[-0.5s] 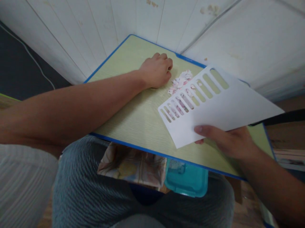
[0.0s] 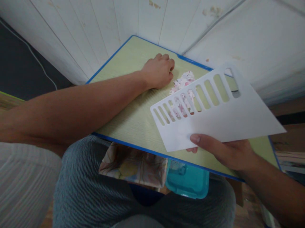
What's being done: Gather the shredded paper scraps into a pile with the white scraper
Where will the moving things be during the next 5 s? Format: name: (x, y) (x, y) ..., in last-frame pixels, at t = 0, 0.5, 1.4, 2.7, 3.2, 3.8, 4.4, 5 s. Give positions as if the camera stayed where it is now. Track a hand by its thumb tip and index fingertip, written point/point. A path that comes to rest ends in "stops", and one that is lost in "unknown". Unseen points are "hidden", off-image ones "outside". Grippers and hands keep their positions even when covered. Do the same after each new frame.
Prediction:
white slotted plastic scraper: (211, 113) (213, 109) (216, 101) (221, 96) (221, 107) (222, 108) (226, 115) (230, 140)
left hand: (168, 73)/(172, 72) (169, 74)/(173, 75) (169, 73)/(172, 74) (171, 75)/(171, 73) (164, 80)/(164, 77) (159, 83)/(160, 81) stops

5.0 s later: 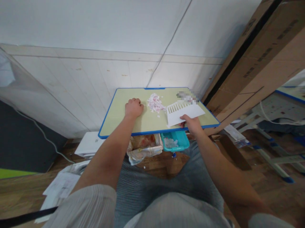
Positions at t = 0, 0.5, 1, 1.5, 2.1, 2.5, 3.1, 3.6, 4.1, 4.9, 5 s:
white slotted plastic scraper: (183, 113) (183, 113) (183, 113) (176, 105) (179, 107) (184, 110) (187, 111) (186, 114) (186, 114) (180, 107) (181, 106)
right hand: (180, 117)/(181, 119) (180, 117)/(182, 119) (179, 117)/(181, 119) (169, 112)/(170, 113) (173, 111)/(173, 113) (179, 115)/(179, 117) (181, 116)/(183, 119) (183, 118)/(185, 119) (183, 119)/(185, 120) (174, 111)/(175, 113) (174, 111)/(175, 113)

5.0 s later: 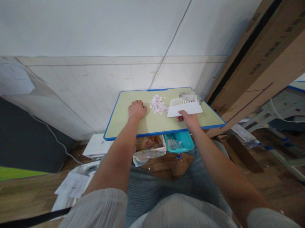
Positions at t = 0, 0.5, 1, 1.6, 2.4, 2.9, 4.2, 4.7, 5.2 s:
white slotted plastic scraper: (184, 106) (178, 109) (171, 113) (169, 114) (187, 103) (185, 102) (182, 103) (183, 103) (185, 109)
right hand: (177, 112)/(178, 114) (173, 116)/(175, 118) (167, 121)/(169, 124) (165, 122)/(169, 125) (179, 107)/(180, 109) (177, 108)/(178, 109) (175, 111)/(176, 112) (177, 111)/(178, 112) (181, 115)/(182, 118)

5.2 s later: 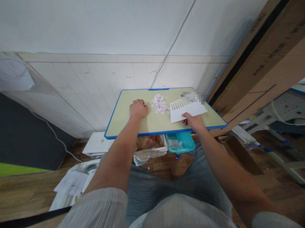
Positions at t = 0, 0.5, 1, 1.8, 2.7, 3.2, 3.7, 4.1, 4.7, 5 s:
white slotted plastic scraper: (187, 110) (185, 113) (185, 113) (175, 115) (180, 100) (163, 86) (155, 82) (168, 89) (180, 90) (180, 92)
left hand: (145, 106)/(144, 105) (145, 106)/(144, 105) (145, 106)/(144, 105) (145, 105)/(144, 105) (142, 107)/(142, 105) (154, 85)/(152, 84) (149, 85)/(145, 86) (158, 88)/(158, 92) (143, 92)/(142, 95) (140, 97)/(138, 97)
right hand: (182, 115)/(183, 118) (183, 118)/(184, 119) (183, 118)/(185, 120) (172, 122)/(175, 124) (173, 105)/(173, 113) (162, 93)/(160, 100) (171, 88)/(168, 98) (167, 94)/(166, 97) (175, 98)/(178, 101) (176, 101)/(179, 103)

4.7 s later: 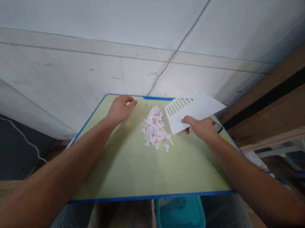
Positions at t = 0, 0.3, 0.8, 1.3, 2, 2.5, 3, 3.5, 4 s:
white slotted plastic scraper: (192, 110) (191, 114) (161, 111) (177, 104) (190, 95) (167, 105) (182, 119) (190, 126) (177, 127)
pile of pink and white paper scraps: (155, 129) (155, 129) (155, 135) (162, 127) (164, 126) (161, 126) (158, 128) (154, 129) (154, 129)
left hand: (137, 101)/(135, 104) (133, 106)/(131, 105) (131, 104)/(134, 104) (130, 105)/(133, 104) (129, 105)/(132, 105) (129, 106)/(131, 106) (129, 106)/(131, 106) (130, 106)/(132, 105) (132, 106)/(133, 105)
right hand: (182, 121)/(186, 128) (183, 125)/(187, 130) (153, 123)/(156, 124) (171, 115)/(172, 114) (185, 105)/(186, 106) (167, 111)/(167, 114) (177, 130)/(180, 138) (170, 136)/(174, 144) (164, 138)/(167, 150)

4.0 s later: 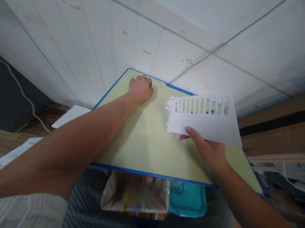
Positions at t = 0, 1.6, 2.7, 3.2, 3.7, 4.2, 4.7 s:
white slotted plastic scraper: (205, 119) hidden (222, 153) (209, 147) (211, 147) stops

